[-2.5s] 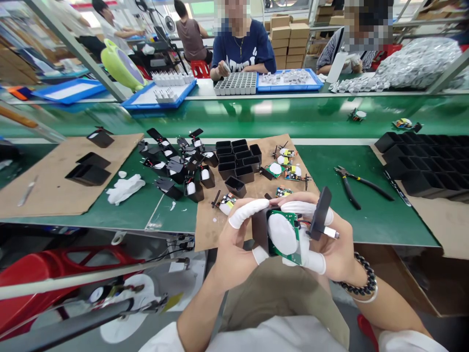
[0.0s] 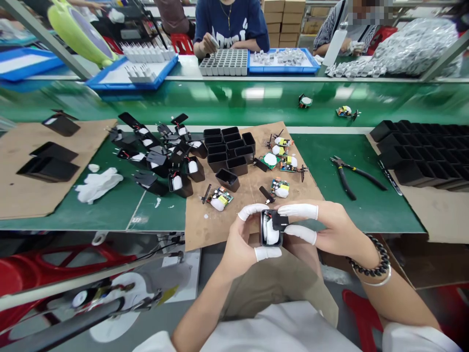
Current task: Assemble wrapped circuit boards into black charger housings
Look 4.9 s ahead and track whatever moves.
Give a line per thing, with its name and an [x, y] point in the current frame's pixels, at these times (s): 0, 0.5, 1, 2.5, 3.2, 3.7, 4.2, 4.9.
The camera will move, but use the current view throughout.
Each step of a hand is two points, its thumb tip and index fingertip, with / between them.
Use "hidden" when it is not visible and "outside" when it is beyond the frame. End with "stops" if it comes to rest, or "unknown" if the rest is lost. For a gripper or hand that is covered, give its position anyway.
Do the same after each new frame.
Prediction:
black charger housing: [270, 229] [274, 219] [312, 202] [308, 203] [313, 199] [308, 196] [302, 219] [284, 207]
wrapped circuit board with plug cover: [272, 230] [282, 211] [323, 197] hidden hidden hidden hidden [299, 214]
left hand: [283, 255]/[264, 210] [274, 223]/[269, 206] [288, 222]/[283, 200] [300, 204]/[307, 193] [280, 214]/[279, 190] [284, 214]/[292, 196] [312, 230]/[300, 198] [276, 195]/[285, 200]
right hand: [287, 226]/[274, 215] [300, 224]/[290, 216] [318, 211]/[318, 201] [309, 209]/[307, 205] [306, 202]/[308, 196] [303, 202]/[302, 195] [308, 202]/[288, 212] [306, 230]/[318, 196]

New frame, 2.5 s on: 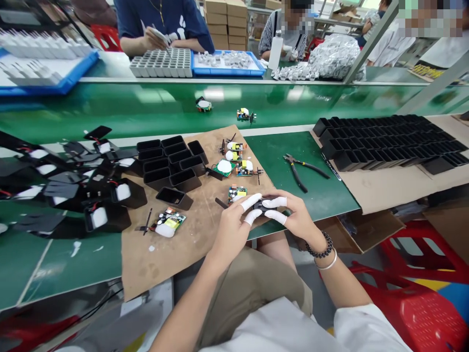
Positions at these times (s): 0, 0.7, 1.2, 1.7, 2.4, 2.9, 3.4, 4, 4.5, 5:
black charger housing: [264, 206] [268, 201] [265, 198] [258, 224] [233, 219] [256, 106] [247, 109] [226, 128] [207, 145] [207, 145]
wrapped circuit board with plug cover: [244, 115] [244, 115] [244, 115] [244, 115] [244, 115] [244, 115] [244, 115] [111, 91] [149, 63] [266, 154]
wrapped circuit board with plug cover: [204, 105] [204, 105] [204, 105] [204, 105] [204, 105] [204, 105] [102, 95] [96, 104] [82, 106] [42, 77]
left hand: [256, 208]/[262, 195] [235, 224]/[228, 202] [240, 224]/[240, 205] [267, 234]/[250, 205] [219, 210]/[237, 210] [130, 95]/[127, 91] [117, 100]/[107, 97] [108, 113]/[97, 110] [107, 112]/[85, 99] [102, 105]/[82, 68]
right hand: [264, 212]/[262, 209] [262, 205]/[262, 199] [261, 205]/[259, 199] [263, 205]/[246, 219] [258, 238]/[257, 205] [258, 111]/[259, 105] [240, 120]/[239, 115] [131, 121]/[129, 108] [188, 115]/[169, 107] [266, 165]/[262, 152]

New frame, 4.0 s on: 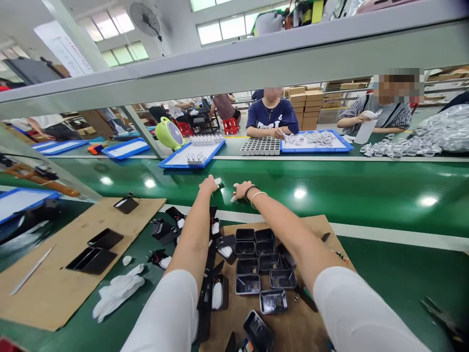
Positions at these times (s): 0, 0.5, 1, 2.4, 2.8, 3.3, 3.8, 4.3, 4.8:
black charger housing: [321, 230] [297, 248] stops
black charger housing: [259, 330] [259, 330] [259, 330] [259, 330] outside [256, 334] [249, 295] outside outside
wrapped circuit board with plug cover: [237, 194] [289, 200] [404, 316] [404, 292] [406, 297] [407, 296] [423, 327] [413, 305] [426, 312]
wrapped circuit board with plug cover: [218, 183] [212, 185] [222, 217] outside stops
left hand: [220, 185]/[215, 182] [221, 186]/[213, 177] [240, 237]/[235, 197] outside outside outside/[260, 346] outside/[239, 294] outside outside
right hand: [235, 201]/[235, 188] [288, 219]/[271, 206] [405, 339]/[386, 296] [421, 327]/[397, 281] [425, 331]/[398, 283] [446, 350]/[426, 303] outside outside/[430, 322] [435, 332]/[428, 317]

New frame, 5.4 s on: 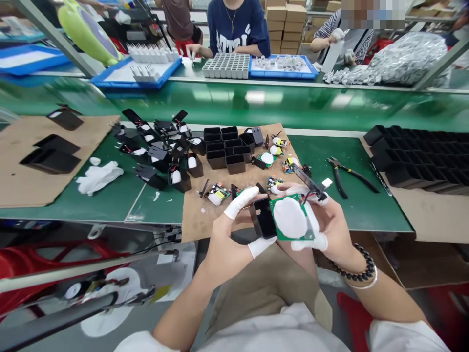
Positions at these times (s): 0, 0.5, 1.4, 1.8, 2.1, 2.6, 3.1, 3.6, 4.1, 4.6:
black charger housing: [264, 217] [279, 232] [284, 242] [283, 243] [280, 241] [273, 234] [275, 241] [272, 252] [270, 226] [307, 197]
wrapped circuit board with plug cover: [292, 217] [303, 241] [306, 249] [300, 251] [295, 248] [285, 238] [284, 247] [273, 249] [278, 225] [314, 194]
left hand: [272, 235]/[257, 188] [292, 249]/[280, 188] [296, 259]/[283, 198] [293, 261]/[278, 198] [288, 256]/[276, 199] [285, 253]/[269, 195] [280, 255]/[265, 203] [274, 284]/[267, 211] [279, 237]/[262, 209] [303, 214]/[293, 187]
right hand: [286, 254]/[288, 198] [305, 284]/[297, 214] [301, 277]/[301, 230] [299, 284]/[297, 234] [294, 277]/[296, 238] [278, 264]/[282, 224] [284, 254]/[280, 231] [291, 245]/[284, 218] [290, 228]/[283, 218] [308, 201]/[310, 195]

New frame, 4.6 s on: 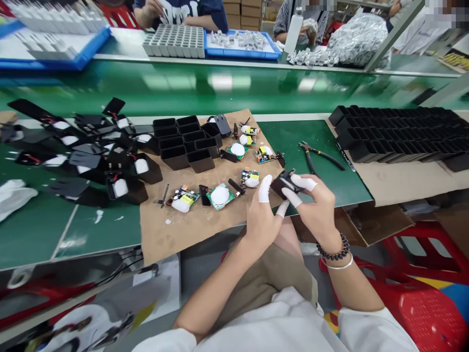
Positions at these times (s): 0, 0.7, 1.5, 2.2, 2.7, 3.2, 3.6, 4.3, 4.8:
black charger housing: [283, 186] [281, 181] [278, 185] [277, 186] [283, 186] [283, 189] [276, 209] [240, 251] [68, 223]
wrapped circuit board with plug cover: [289, 182] hidden hidden hidden hidden hidden hidden [254, 247] [62, 222]
left hand: [281, 203]/[268, 177] [262, 224]/[257, 204] [277, 196]/[270, 178] [279, 196]/[274, 176] [277, 205]/[271, 180] [279, 222]/[265, 192] [293, 217]/[275, 185] [252, 268]/[251, 224] [110, 217]/[64, 205]
right hand: [284, 189]/[285, 183] [282, 190]/[280, 182] [284, 190]/[278, 181] [281, 185]/[277, 183] [280, 193]/[279, 184] [285, 187]/[287, 175] [280, 196]/[267, 198] [257, 233]/[256, 233] [240, 212]/[236, 211]

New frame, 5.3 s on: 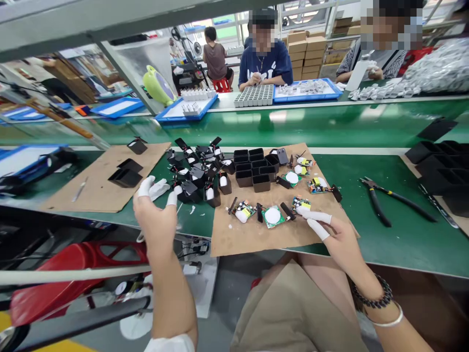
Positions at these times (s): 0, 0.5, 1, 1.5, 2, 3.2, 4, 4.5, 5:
black charger housing: [261, 183] [264, 185] [244, 236] [253, 223] [280, 236] [302, 245] [300, 246] [306, 259] [320, 261]
wrapped circuit board with plug cover: [301, 205] [301, 205] [305, 211] [306, 211] [340, 219] [321, 252] [315, 252] [307, 260] [323, 263]
right hand: [308, 220]/[301, 215] [312, 221]/[316, 199] [310, 217]/[303, 201] [320, 210]/[307, 208] [336, 236]/[339, 210] [314, 273]/[313, 225] [308, 261]/[305, 229] [325, 266]/[318, 220] [336, 255]/[337, 247]

